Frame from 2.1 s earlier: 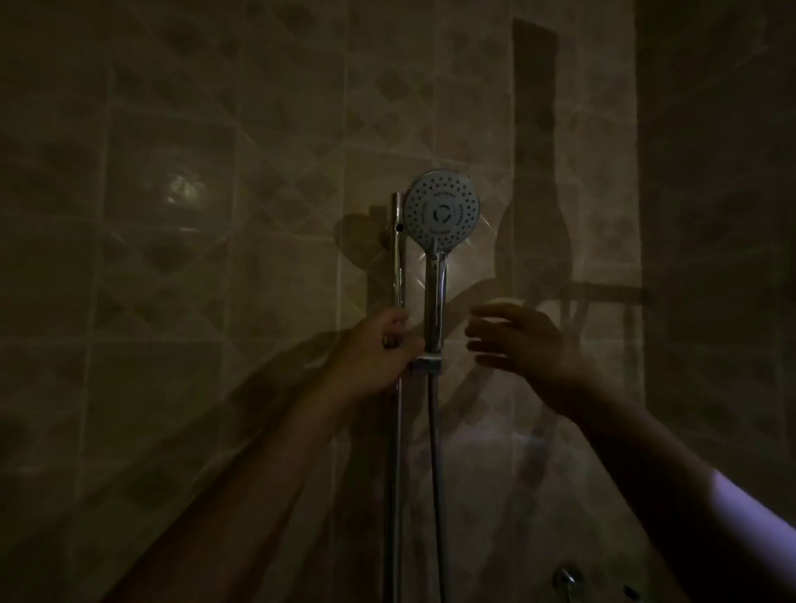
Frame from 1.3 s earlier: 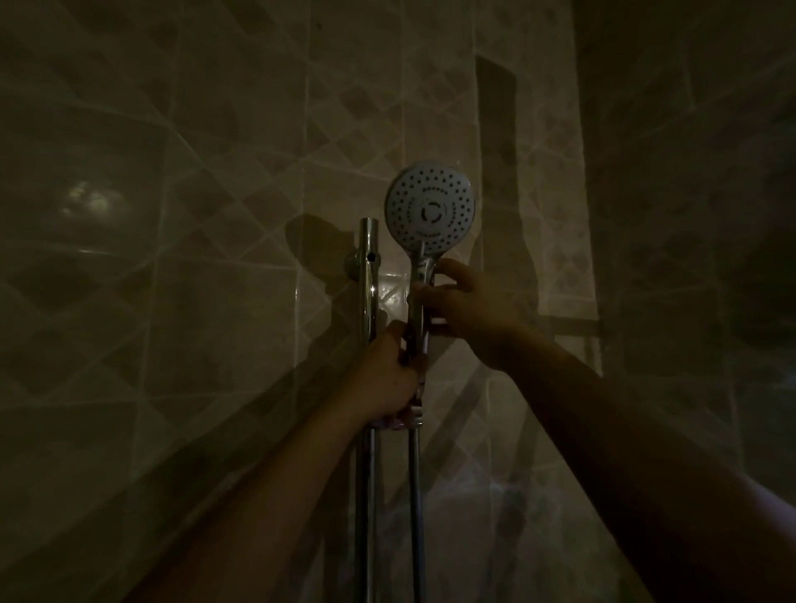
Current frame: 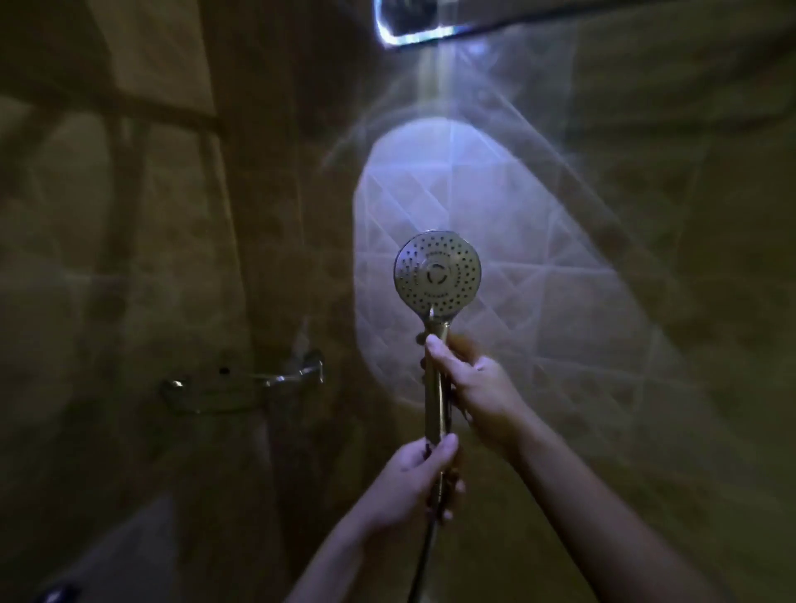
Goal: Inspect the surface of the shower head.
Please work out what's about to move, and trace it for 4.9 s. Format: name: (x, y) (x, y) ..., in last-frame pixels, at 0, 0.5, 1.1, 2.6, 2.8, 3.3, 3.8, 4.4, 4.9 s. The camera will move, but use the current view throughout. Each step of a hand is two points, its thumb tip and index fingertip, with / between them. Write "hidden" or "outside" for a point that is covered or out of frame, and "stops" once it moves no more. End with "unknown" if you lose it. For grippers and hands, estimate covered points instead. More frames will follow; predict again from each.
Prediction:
chrome handheld shower head: (437, 311) (519, 477) (513, 495) (471, 472) (481, 472) (465, 478) stops
flexible metal shower hose: (424, 559) outside outside outside outside outside outside outside outside
left hand: (461, 442)/(457, 469) outside outside outside (488, 599)/outside outside outside stops
right hand: (425, 346)/(418, 358) (486, 478)/(487, 513) (481, 503)/(492, 544) (476, 507)/(454, 503) (469, 495)/(452, 500) (451, 512)/(454, 525) (453, 514)/(457, 508) (456, 509)/(460, 503) (466, 502)/(456, 509)

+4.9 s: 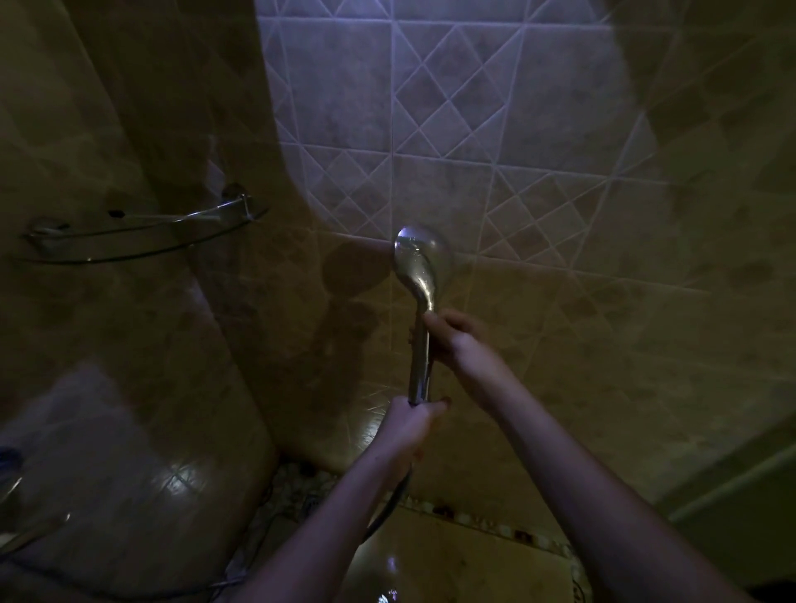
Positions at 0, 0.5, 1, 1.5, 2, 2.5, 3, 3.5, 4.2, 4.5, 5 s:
chrome handheld shower head: (425, 292) (423, 290) (433, 292) (425, 295) (425, 296) (425, 297) (436, 301) (423, 307) stops
flexible metal shower hose: (389, 507) (388, 511) (388, 510) (389, 514) (385, 518) (386, 521) (382, 526) (380, 530) (384, 539) stops
left hand: (447, 403)/(446, 411) (444, 405)/(442, 412) (445, 403)/(443, 412) (445, 406)/(445, 413) (442, 412)/(441, 421) (442, 415)/(443, 423) (439, 420)/(440, 428) (436, 422)/(432, 428) (441, 425)/(437, 426) (436, 427)/(437, 432) (437, 427)/(437, 437)
right hand: (423, 317)/(413, 325) (423, 323)/(413, 323) (430, 323)/(415, 320) (425, 327)/(411, 330) (411, 344)/(420, 324) (404, 346)/(418, 323) (404, 356)/(417, 335) (409, 360)/(415, 344) (405, 358)/(407, 346) (401, 358)/(403, 352) (405, 361)/(409, 347)

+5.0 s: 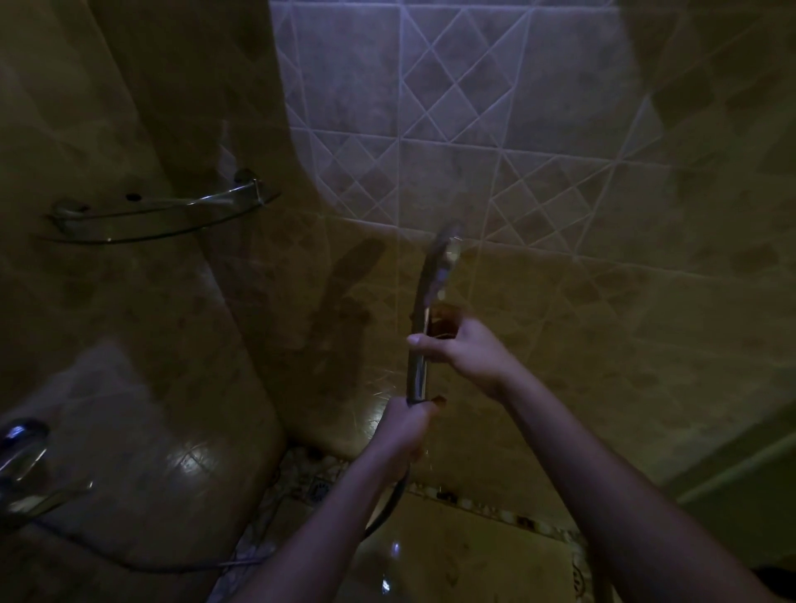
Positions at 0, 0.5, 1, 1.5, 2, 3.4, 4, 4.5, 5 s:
chrome handheld shower head: (430, 290) (435, 285) (433, 278) (432, 274) (420, 242) (383, 517) (385, 530) (351, 477) (262, 372)
flexible metal shower hose: (391, 504) (384, 496) (381, 480) (376, 465) (338, 427) (290, 560) (299, 563) (107, 544) (107, 544)
left hand: (440, 404)/(440, 413) (440, 400)/(439, 406) (441, 390)/(439, 399) (438, 382)/(435, 391) (404, 366)/(405, 372) (357, 557)/(347, 552) (373, 565)/(368, 568) unknown
right hand: (409, 338)/(414, 325) (418, 338)/(420, 319) (413, 323)/(417, 306) (403, 317)/(421, 292) (396, 286)/(397, 261) (383, 537)/(383, 538) (385, 549)/(386, 550) (355, 505)/(352, 501) (265, 405)/(282, 400)

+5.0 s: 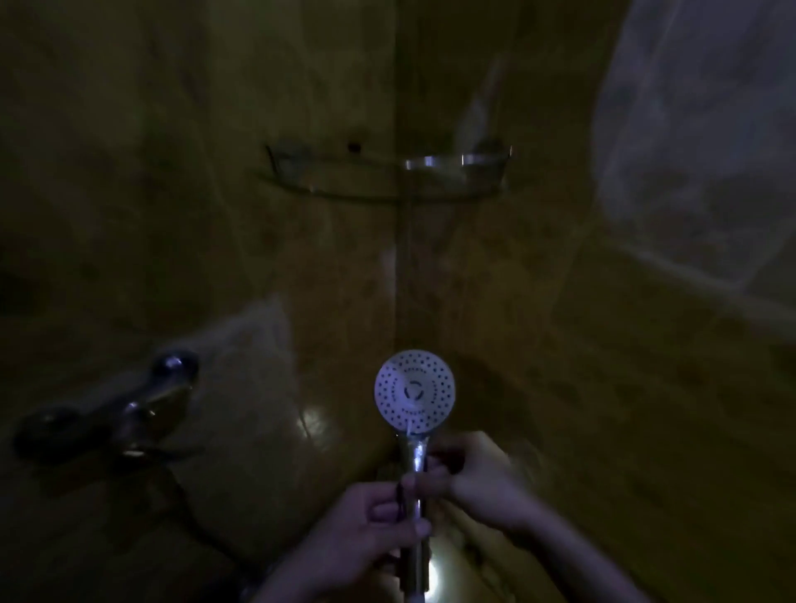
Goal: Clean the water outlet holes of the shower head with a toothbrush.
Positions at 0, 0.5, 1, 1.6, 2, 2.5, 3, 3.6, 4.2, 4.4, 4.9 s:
chrome handheld shower head: (415, 429) (244, 167) (214, 142) (322, 193) (593, 449) outside outside outside outside outside outside
white toothbrush with dark bristles: (404, 164) (389, 142) (408, 171) (485, 115) (681, 430) outside outside outside (752, 493) (654, 593) (761, 478)
left hand: (420, 515)/(430, 498) (265, 306)/(272, 289) (220, 249)/(230, 212) (332, 310)/(332, 221) (592, 531)/(577, 541) outside outside outside outside outside outside
right hand: (404, 485)/(427, 486) (392, 113)/(401, 104) (415, 164)/(423, 158) (490, 99)/(491, 120) outside/(758, 500) outside outside outside outside outside outside

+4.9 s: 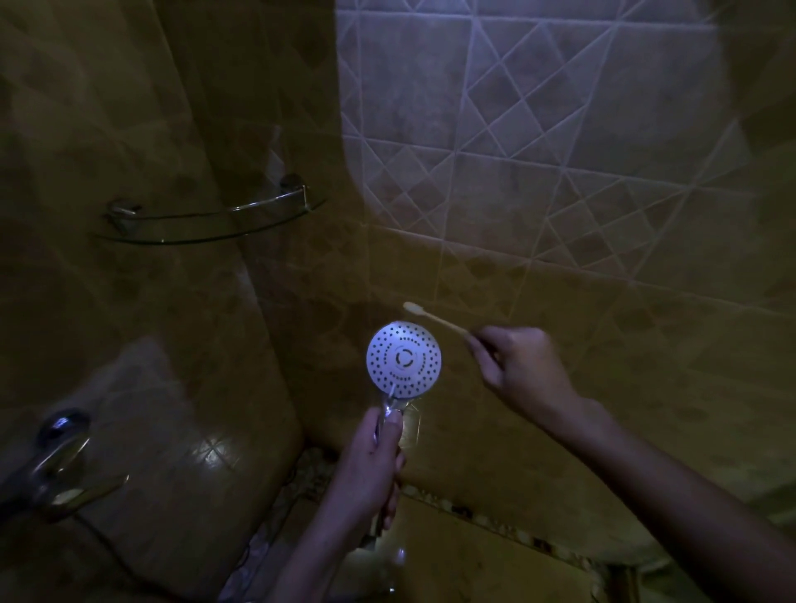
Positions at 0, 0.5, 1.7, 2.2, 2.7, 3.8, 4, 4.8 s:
white toothbrush with dark bristles: (448, 324) (429, 355) (443, 330) (427, 377) (429, 392) (464, 350) (469, 352) (451, 374)
right hand: (463, 339)/(464, 346) (449, 364)/(448, 369) (461, 347)/(462, 356) (450, 387)/(448, 389) (455, 396)/(449, 395) (484, 375)/(478, 372) (488, 372)/(485, 373) (472, 387)/(467, 385)

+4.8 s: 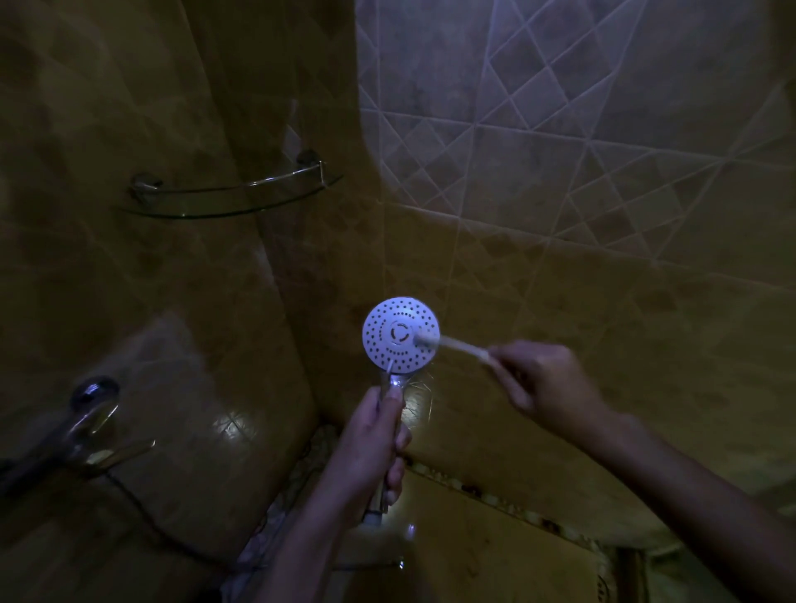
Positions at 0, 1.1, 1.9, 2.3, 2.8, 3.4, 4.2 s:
chrome handheld shower head: (398, 368) (394, 376) (386, 380) (368, 377) (336, 370) (325, 353) (329, 357)
white toothbrush with dark bristles: (465, 348) (446, 329) (420, 319) (379, 354) (392, 311) (374, 343) (368, 355)
left hand: (401, 388)/(404, 417) (394, 393)/(398, 419) (382, 397)/(384, 425) (364, 394)/(365, 424) (333, 386)/(336, 413) (325, 372)/(324, 399) (328, 379)/(333, 401)
right hand: (486, 362)/(481, 360) (466, 348)/(463, 349) (439, 330)/(443, 338) (406, 357)/(408, 362) (413, 327)/(412, 325) (393, 349)/(391, 347) (391, 353)/(389, 355)

